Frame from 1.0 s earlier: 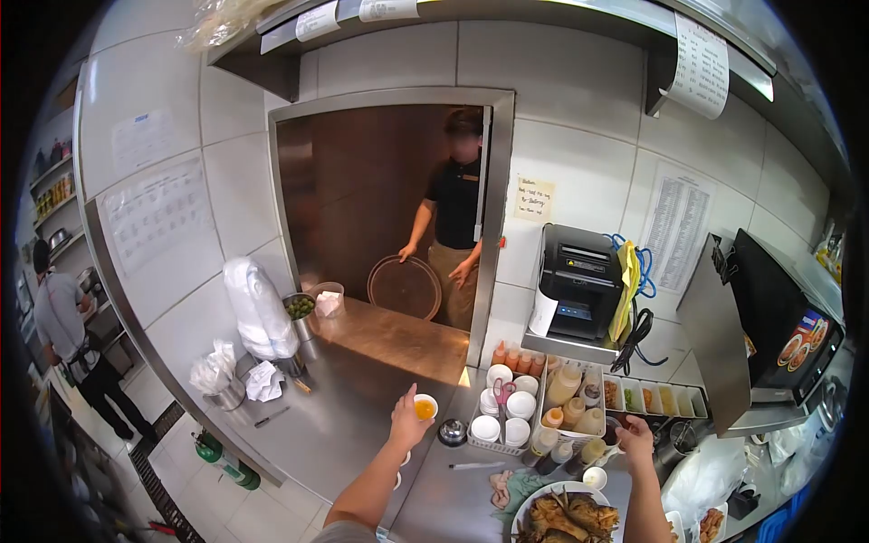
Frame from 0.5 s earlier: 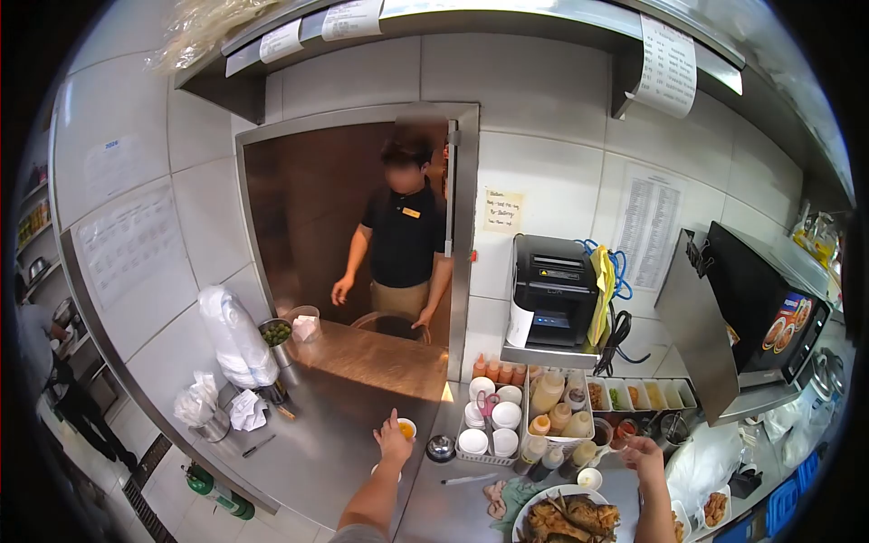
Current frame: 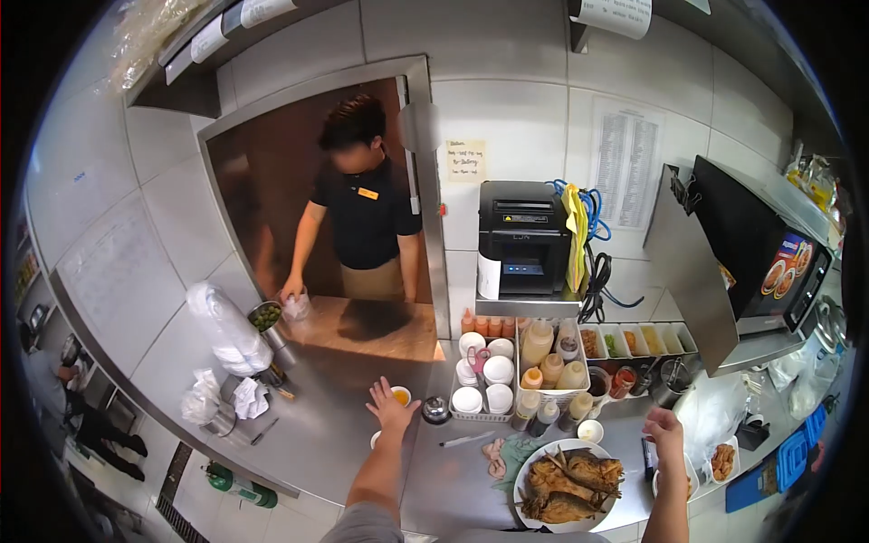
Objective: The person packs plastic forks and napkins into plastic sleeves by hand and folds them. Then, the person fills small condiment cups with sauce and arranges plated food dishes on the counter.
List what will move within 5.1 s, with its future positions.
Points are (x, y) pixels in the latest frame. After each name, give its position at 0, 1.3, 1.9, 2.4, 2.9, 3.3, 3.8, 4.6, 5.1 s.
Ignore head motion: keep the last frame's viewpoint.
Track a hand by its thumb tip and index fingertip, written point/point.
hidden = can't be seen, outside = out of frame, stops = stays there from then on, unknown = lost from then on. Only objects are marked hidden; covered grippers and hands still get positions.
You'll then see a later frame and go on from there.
square white bowl of fried meat: (684, 481) (684, 481) (675, 484) (618, 501) (372, 427) (331, 379) (334, 359) stops
square white bowl of fried meat: (722, 460) (722, 460) (724, 460) (732, 466) (592, 485) (373, 443) (325, 412) stops
wooden clothespin: (284, 394) (284, 394) (284, 394) (284, 394) (284, 394) (284, 394) (325, 424) (435, 483) (459, 476)
left hand: (416, 403)/(382, 379) outside/(560, 537) (660, 507)/(654, 499) (600, 529)/(596, 517) (367, 450)/(370, 446) (325, 395)/(329, 395) (281, 398)/(280, 392) (423, 472)/(426, 464) outside
right hand: (649, 425)/(652, 413) (681, 516)/(674, 512) (715, 478)/(709, 479) (731, 489)/(730, 490) (615, 514)/(612, 515) (400, 467)/(399, 472) (339, 430)/(340, 436) (457, 513)/(449, 511) outside

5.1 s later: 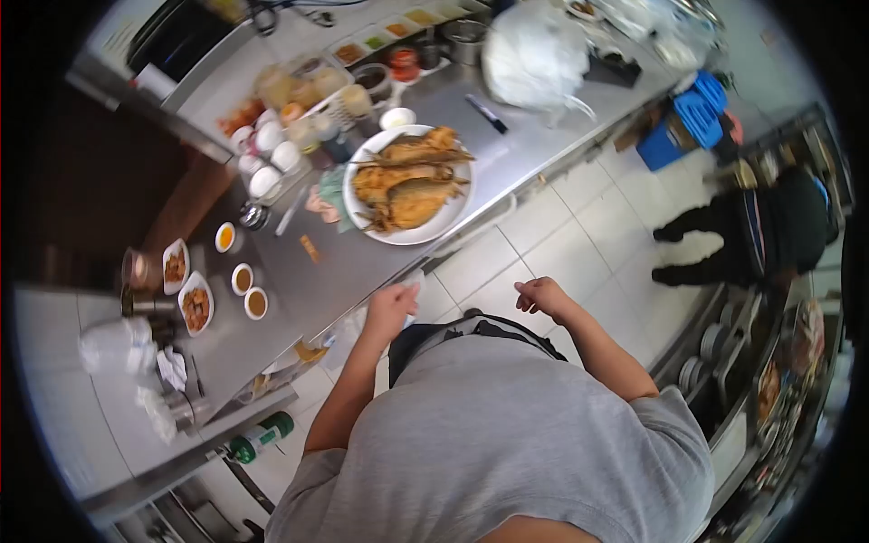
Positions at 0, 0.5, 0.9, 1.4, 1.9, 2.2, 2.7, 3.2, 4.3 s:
wooden clothespin: hidden hidden hidden hidden hidden hidden hidden (496, 260) (190, 313)
left hand: (418, 295)/(413, 300) (446, 275)/(439, 250) (444, 283)/(447, 259) (445, 282)/(447, 260) (447, 280)/(445, 261) (445, 280)/(447, 259) (447, 276)/(443, 255) (463, 283)/(468, 248) (201, 315)/(198, 314)
right hand: (516, 287)/(519, 302) (535, 236)/(531, 230) (537, 228)/(526, 207) (525, 234)/(520, 215) (515, 244)/(510, 220) (523, 244)/(516, 222) (503, 238)/(505, 221) (510, 262)/(516, 244) (415, 245)/(415, 236)

